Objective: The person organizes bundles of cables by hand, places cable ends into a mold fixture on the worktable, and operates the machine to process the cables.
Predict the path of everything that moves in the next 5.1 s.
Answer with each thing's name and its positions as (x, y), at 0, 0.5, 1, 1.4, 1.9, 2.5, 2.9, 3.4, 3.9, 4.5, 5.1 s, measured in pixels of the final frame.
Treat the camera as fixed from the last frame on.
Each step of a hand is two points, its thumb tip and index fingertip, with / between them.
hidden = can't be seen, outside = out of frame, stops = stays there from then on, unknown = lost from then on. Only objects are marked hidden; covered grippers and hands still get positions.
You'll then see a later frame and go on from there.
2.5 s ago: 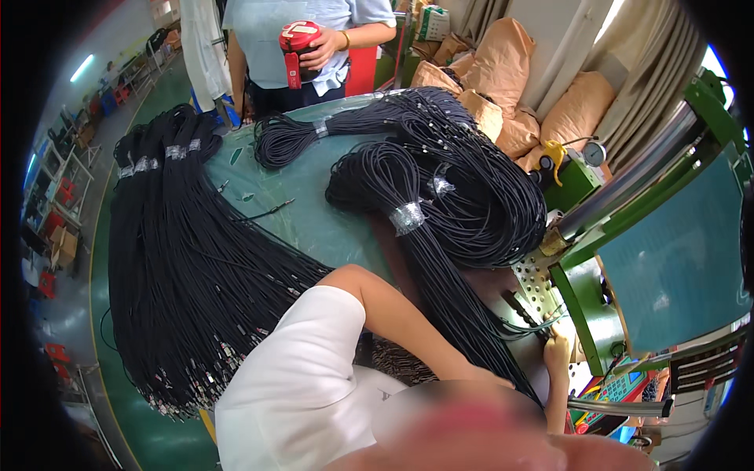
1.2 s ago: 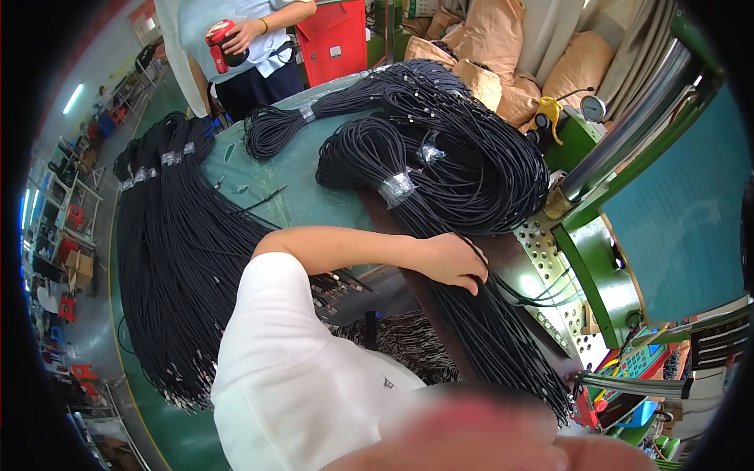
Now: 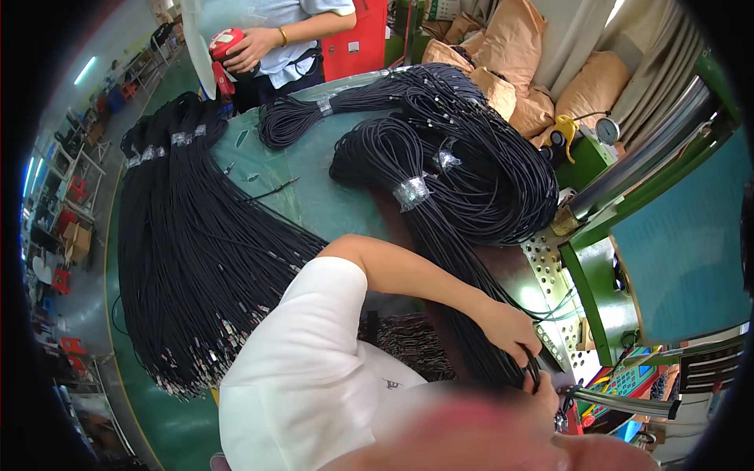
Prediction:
small bunch of black cables: (530, 363) (529, 365) (548, 424) (561, 402) (525, 334) (525, 345) (516, 339) (515, 344) (529, 354) (518, 345) (532, 367)
left hand: (518, 370)/(522, 356) (511, 373)/(507, 358) (555, 424)/(549, 430) (536, 406)/(522, 412) (523, 333)/(520, 350) (520, 347)/(513, 360) (521, 330)/(518, 350) (522, 337)/(516, 356) (525, 356)/(519, 372) (522, 339)/(516, 357) (522, 368)/(512, 386)
right hand: (528, 377)/(537, 374) (540, 413)/(555, 405) (540, 452)/(539, 440) (587, 403)/(573, 376) (546, 340)/(551, 329) (554, 342)/(561, 333) (531, 350)/(538, 347) (533, 348)/(540, 347) (547, 353)/(556, 350) (536, 360)/(542, 354) (544, 362)/(554, 355)

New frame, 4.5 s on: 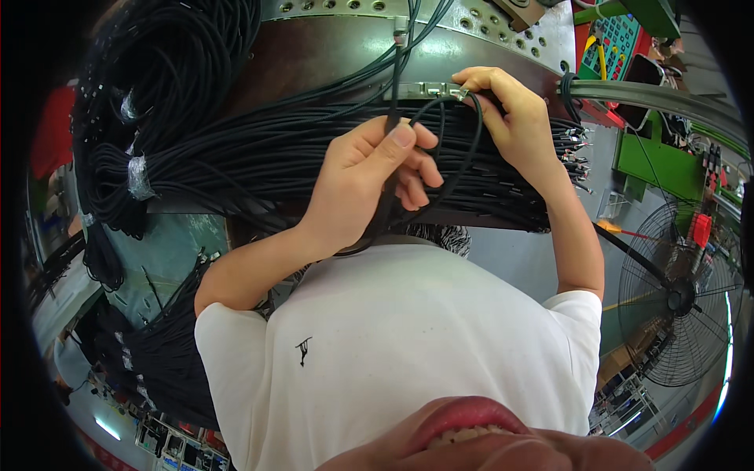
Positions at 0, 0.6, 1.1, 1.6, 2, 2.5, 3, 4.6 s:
slotted metal fixture bar: (445, 91) (447, 91) (447, 91) (463, 93) (469, 92) (452, 91) (460, 101) hidden
small bunch of black cables: (377, 68) (377, 68) (377, 68) (377, 68) (377, 68) (377, 68) (424, 29) hidden
small bunch of black cables: (401, 141) (458, 156) (456, 145) (489, 147) (477, 158) (472, 157) (472, 157) (392, 75)
left hand: (399, 125)/(427, 143) (450, 156)/(465, 183) (464, 148)/(469, 184) (485, 191)/(467, 184) (423, 95)/(429, 91) (412, 6)/(431, 2) outside/(466, 2) outside/(453, 10)
right hand: (471, 98)/(471, 85) (483, 96)/(486, 81) (499, 117)/(501, 113) (517, 99)/(523, 88) (513, 104)/(519, 100) (496, 102)/(498, 93) outside outside

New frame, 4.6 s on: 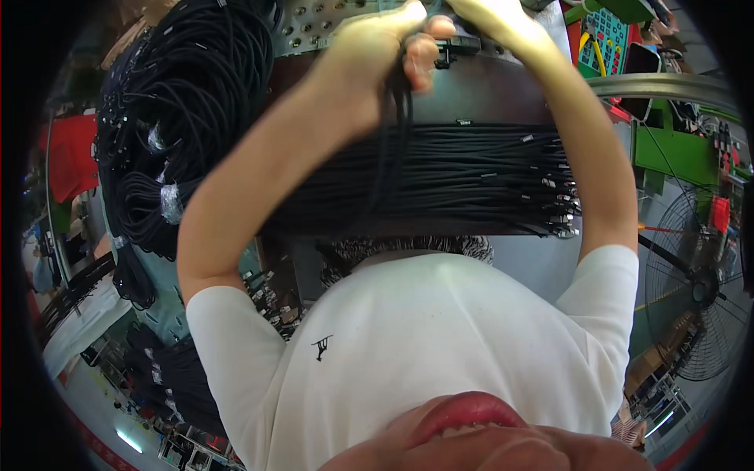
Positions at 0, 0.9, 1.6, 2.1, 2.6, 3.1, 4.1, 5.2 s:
slotted metal fixture bar: (457, 44) (457, 44) (457, 44) (457, 44) (457, 44) (457, 44) (425, 61) (464, 76)
left hand: (419, 5)/(445, 32) outside outside (327, 279)/(334, 262) (305, 217)/(295, 197) (301, 220)/(298, 205) (381, 81)/(375, 55) (481, 145)/(452, 143)
right hand: outside outside outside (623, 206)/(637, 193) (518, 221)/(522, 205) (523, 214)/(522, 204) (462, 45)/(475, 46) (533, 196)/(539, 178)

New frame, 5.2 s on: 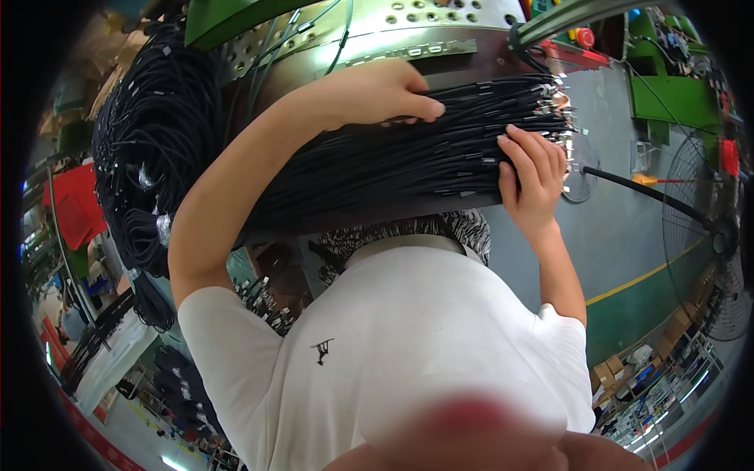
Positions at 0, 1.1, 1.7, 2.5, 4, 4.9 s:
slotted metal fixture bar: (412, 52) (412, 52) (412, 52) (380, 93) (391, 88) (391, 88)
small bunch of black cables: hidden (398, 148) (366, 164) (350, 165) (389, 170) (414, 160)
left hand: (433, 118)/(405, 123) (408, 165)/(428, 169) (369, 168)/(398, 157) (353, 165)/(387, 165) (394, 175)/(422, 183) (439, 154)/(452, 189)
right hand: (507, 160)/(507, 139) (394, 125)/(373, 147) (409, 83)/(412, 66) (390, 109)/(376, 100) (425, 84)/(416, 75) (436, 92)/(418, 73)

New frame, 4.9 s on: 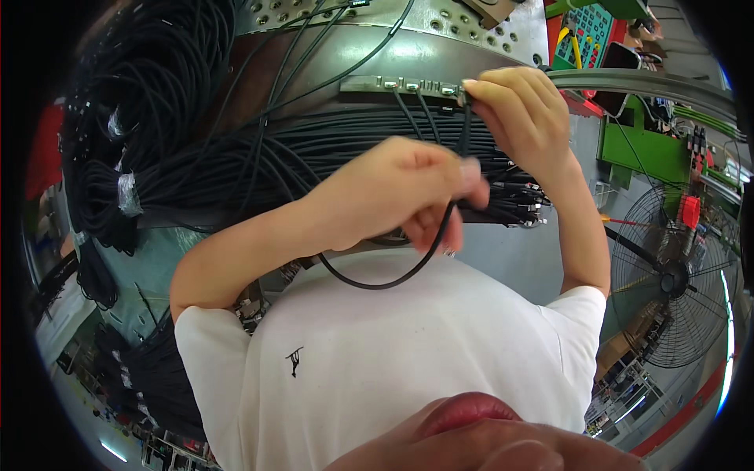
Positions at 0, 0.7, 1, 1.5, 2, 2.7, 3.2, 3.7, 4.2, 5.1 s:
slotted metal fixture bar: hidden hidden hidden hidden hidden outside (409, 22) stops
slotted metal fixture bar: (415, 87) (415, 89) (415, 88) (419, 84) (424, 86) (424, 86) (409, 94) (401, 69) hidden hidden
small bunch of black cables: (280, 82) (280, 82) (280, 82) (363, 49) (393, 36) (133, 177) hidden hidden hidden hidden
small bunch of black cables: (448, 171) (451, 178) (449, 175) (446, 172) (446, 172) (446, 172) (436, 188) (440, 172) (389, 38) (413, 65)
black plastic molding runner: hidden hidden hidden hidden hidden outside (414, 32) stops
left hand: (475, 171)/(469, 205) (423, 208)/(410, 211) (371, 152)/(363, 167) outside outside/(443, 2) (101, 86)/(107, 109) (351, 102)/(355, 71) (367, 49)/(376, 44) outside outside
right hand: (469, 109)/(464, 87) (475, 97)/(482, 86) (476, 100)/(481, 91) (482, 101)/(477, 88) outside (448, 7)/(448, 12) (453, 102)/(469, 105) (438, 79)/(430, 65) outside outside

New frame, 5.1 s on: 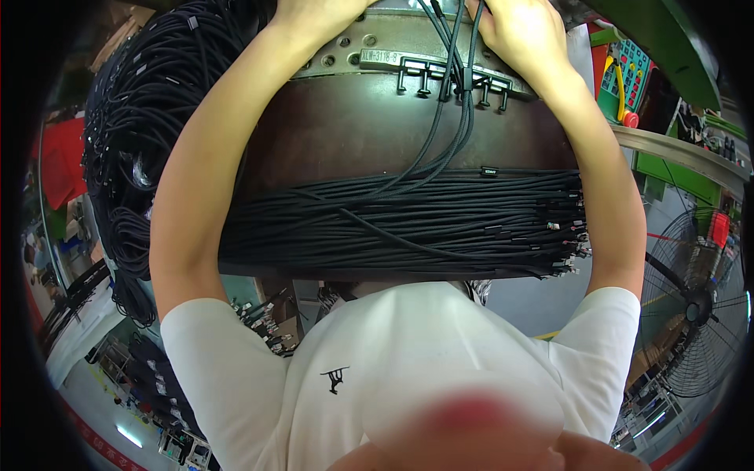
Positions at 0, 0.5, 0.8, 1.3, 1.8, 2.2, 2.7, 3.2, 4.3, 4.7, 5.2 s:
slotted metal fixture bar: (442, 68) (442, 68) (442, 68) (442, 68) (442, 68) (442, 68) (442, 68) (442, 68) (495, 89) (517, 114) (517, 114)
small bunch of black cables: hidden hidden hidden hidden hidden hidden hidden hidden hidden (503, 212) (597, 242)
black plastic molding runner: (454, 81) (454, 81) (454, 81) (454, 81) (454, 81) (454, 81) (454, 81) (454, 81) (494, 68) hidden hidden
left hand: outside outside outside (328, 128)/(306, 36) (366, 340)/(389, 310) (297, 254)/(290, 234) (295, 244)/(290, 226) (359, 351)/(374, 312) (444, 196)/(445, 186) (493, 220)/(482, 194) (584, 260)/(578, 250)
right hand: outside outside (479, 2)/outside outside (575, 95)/(576, 55) (510, 251)/(521, 232) (513, 242)/(519, 227) (637, 226)/(643, 213) (510, 84)/(538, 101) (619, 212)/(630, 212) (596, 302)/(574, 261)

